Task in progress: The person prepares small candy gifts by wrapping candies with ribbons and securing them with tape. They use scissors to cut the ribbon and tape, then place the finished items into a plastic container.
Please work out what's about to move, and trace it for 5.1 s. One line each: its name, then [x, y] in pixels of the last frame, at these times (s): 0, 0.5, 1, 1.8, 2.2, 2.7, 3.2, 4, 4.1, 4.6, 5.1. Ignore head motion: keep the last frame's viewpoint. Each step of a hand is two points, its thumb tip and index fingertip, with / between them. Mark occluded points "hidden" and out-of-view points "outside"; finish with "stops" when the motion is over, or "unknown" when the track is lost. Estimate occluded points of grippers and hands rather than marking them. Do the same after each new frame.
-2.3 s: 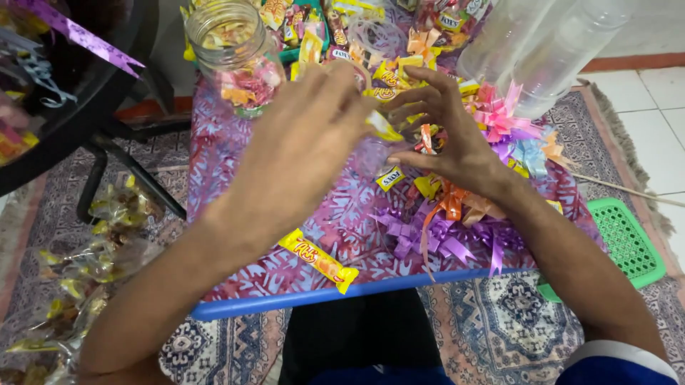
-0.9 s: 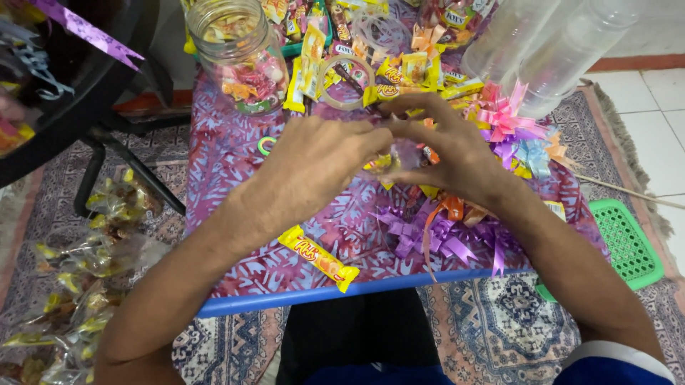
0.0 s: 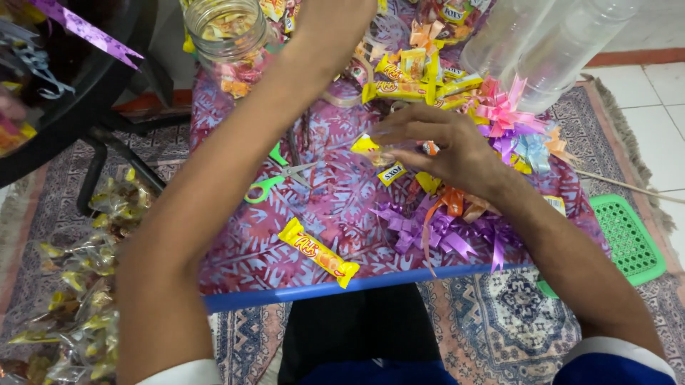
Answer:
clear plastic cup: [383, 145] [386, 148] [385, 146] [389, 142] [386, 140] [386, 143] [386, 140] [384, 128] [387, 113] [417, 79] [390, 133]
yellow snack bar: [370, 149] [372, 151] [371, 150] [378, 153] [374, 151] [374, 150] [374, 150] [372, 131] [376, 115] [410, 81] [382, 142]
brown candy packet: hidden hidden hidden [404, 95] [394, 117] [391, 126] [400, 117] [392, 120] [396, 113] hidden hidden
right hand: [383, 155]/[373, 143] [385, 158]/[376, 145] [383, 157]/[377, 144] [388, 156]/[399, 146] [387, 157]/[382, 143] [387, 156]/[400, 131] [385, 149]/[409, 132] [400, 132]/[402, 118] [405, 125]/[407, 117] [439, 88]/[448, 78] [405, 134]/[404, 120]

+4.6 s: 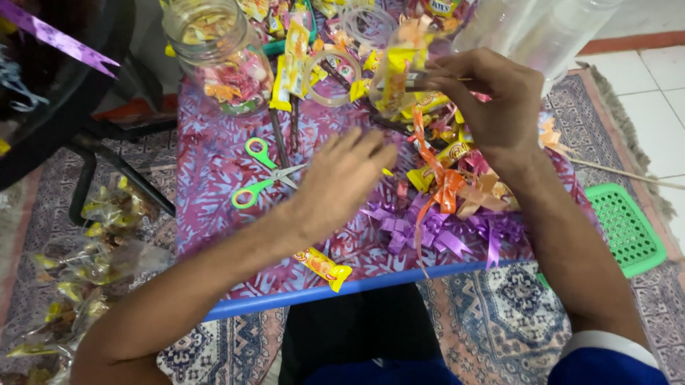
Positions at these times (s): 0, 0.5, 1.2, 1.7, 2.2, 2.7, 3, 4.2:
clear plastic cup: [402, 73] [378, 129] [382, 126] [431, 58] [428, 63] [434, 52] [385, 127] [374, 132]
yellow snack bar: [395, 75] [370, 139] [374, 132] [425, 54] [419, 65] [427, 54] [377, 137] [363, 142]
left hand: [363, 171]/[398, 146] [379, 105]/[390, 85] [381, 108]/[395, 100] [399, 127]/[393, 130] [401, 117]/[443, 102] [439, 129]/[424, 120] [409, 93]/[400, 79] [358, 148]/[355, 117]
right hand: [425, 81]/[434, 71] [394, 129]/[392, 115] [395, 129]/[395, 113] [456, 64]/[464, 61] [449, 69]/[456, 65] [456, 61]/[465, 54] [398, 128]/[393, 123] [382, 144]/[387, 125]

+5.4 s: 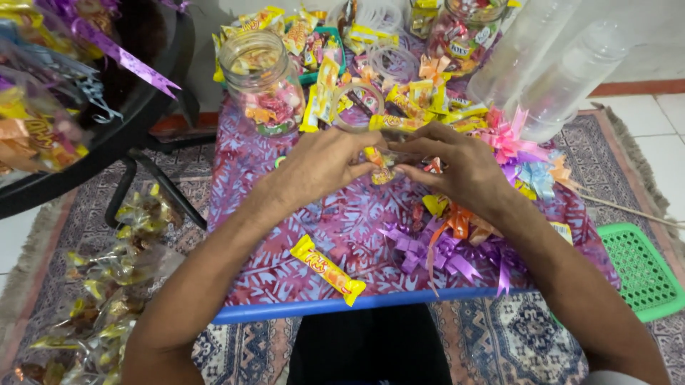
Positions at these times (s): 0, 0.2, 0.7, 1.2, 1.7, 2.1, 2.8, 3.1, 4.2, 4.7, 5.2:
clear plastic cup: [385, 160] [386, 160] [384, 156] [384, 161] [385, 156] [385, 158] [393, 148] [397, 148] [399, 152] [400, 152] [400, 160]
yellow snack bar: [377, 165] [378, 165] [379, 161] [375, 165] [377, 166] [378, 169] [388, 153] [391, 156] [392, 156] [393, 157] [392, 164]
clear plastic lid: hidden hidden hidden hidden hidden hidden hidden hidden [377, 176] [404, 127] [408, 145]
left hand: [375, 169]/[387, 149] [375, 168]/[386, 148] [375, 162]/[390, 135] [367, 168]/[370, 153] [373, 156]/[376, 145] [378, 154]/[380, 142] [371, 124]/[364, 97] [343, 100]/[345, 90] [344, 168]/[354, 152] [379, 136]/[379, 125] [388, 140]/[397, 131]
right hand: [398, 165]/[395, 149] [399, 167]/[396, 153] [399, 165]/[402, 155] [398, 168]/[396, 154] [402, 161]/[409, 145] [402, 160]/[399, 147] [415, 153]/[411, 145] [415, 162]/[415, 140] [420, 164]/[422, 128] [417, 167]/[422, 105] [397, 173]/[415, 138]

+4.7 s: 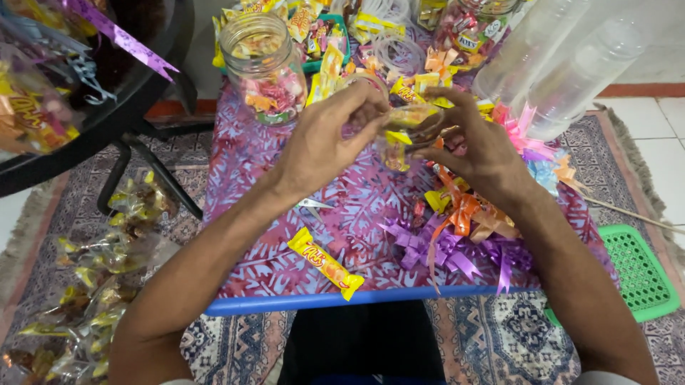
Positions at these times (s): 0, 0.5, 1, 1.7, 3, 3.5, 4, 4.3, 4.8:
clear plastic cup: [404, 143] [404, 152] [405, 153] [404, 152] [398, 150] [397, 151] [400, 152] stops
yellow snack bar: [396, 149] [395, 156] [395, 156] [396, 162] [386, 157] [386, 159] [384, 148] [389, 154] [385, 157]
clear plastic lid: [409, 118] [413, 136] [409, 136] [410, 136] [406, 123] [403, 131] [409, 136] [411, 127] [407, 136]
left hand: [383, 126]/[384, 115] [393, 130]/[402, 121] [393, 154]/[389, 133] [386, 147]/[380, 144] [380, 125]/[379, 129] [397, 137]/[390, 130] [412, 152]/[402, 131] [410, 142]/[408, 120] [404, 149]/[403, 132]
right hand: [420, 160]/[428, 95] [400, 165]/[419, 130] [403, 165]/[420, 125] [416, 149]/[436, 138] [410, 145]/[419, 134] [408, 145]/[429, 111] [408, 140]/[415, 139] [411, 135]/[413, 132] [401, 152]/[404, 137]

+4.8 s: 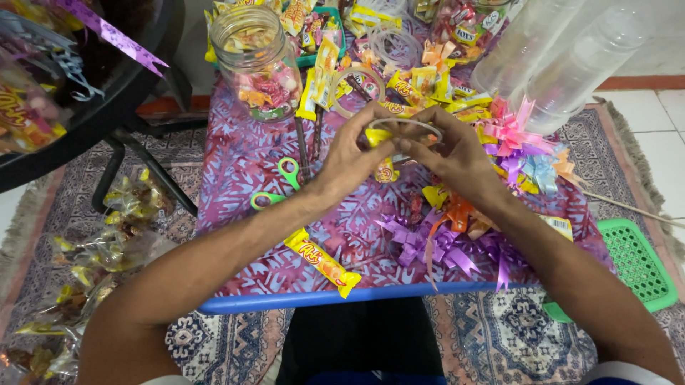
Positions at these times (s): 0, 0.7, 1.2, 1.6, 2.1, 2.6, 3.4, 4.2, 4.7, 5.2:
clear plastic cup: [396, 153] [413, 153] [417, 153] stops
yellow snack bar: [382, 153] [402, 155] [407, 156] [412, 161] stops
clear plastic lid: [405, 132] [427, 133] [428, 140] [428, 147] stops
roll of clear tape: [356, 92] [356, 92] [356, 92] [356, 92] [360, 94] [362, 96] [410, 97] [368, 77] [370, 78] [380, 79]
yellow snack bar: [404, 112] [404, 112] [404, 112] [404, 112] [404, 112] [408, 99] [380, 141] stops
left hand: [402, 145]/[401, 127] [416, 161]/[412, 121] [419, 176]/[407, 107] [365, 99]/[355, 67] [356, 113]/[355, 92] [350, 107]/[352, 103] [361, 128]/[382, 122] [378, 125]/[379, 110] [374, 120]/[385, 109] [387, 127]/[386, 110]
right hand: [399, 148]/[402, 132] [423, 159]/[420, 115] [440, 169]/[428, 88] [508, 152]/[449, 68] [537, 88]/[483, 59] [529, 82]/[480, 65] [400, 165]/[437, 7] [413, 107]/[413, 80] [412, 106]/[418, 95] [437, 73]/[436, 79]

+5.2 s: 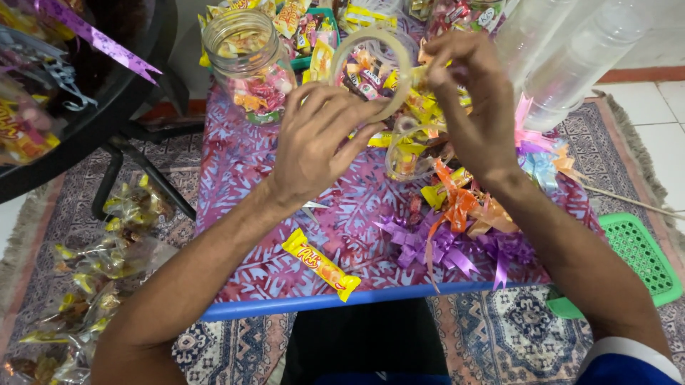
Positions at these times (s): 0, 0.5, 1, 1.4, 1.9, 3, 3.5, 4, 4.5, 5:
roll of clear tape: [371, 76] [361, 68] [377, 82] [379, 89] [369, 97] [361, 99] stops
green-handled scissors: [306, 204] [306, 204] [306, 204] [306, 204] [306, 204] [291, 196] [275, 170] [305, 74] [320, 59] [327, 61]
left hand: [381, 124]/[380, 107] [367, 105]/[364, 82] [369, 116]/[374, 100] [345, 122]/[344, 105] [256, 185]/[290, 169] [265, 208]/[295, 186] [256, 193]/[267, 162] [283, 98]/[297, 35] [291, 87]/[303, 50] [291, 79]/[302, 59]
right hand: [429, 68]/[428, 74] [422, 26]/[423, 31] outside/[430, 8] [392, 11]/outside [387, 18]/[388, 12] [377, 23]/[379, 21] [378, 27]/[382, 26] [373, 28]/[374, 23] [370, 28]/[378, 28] [371, 29]/[377, 29]

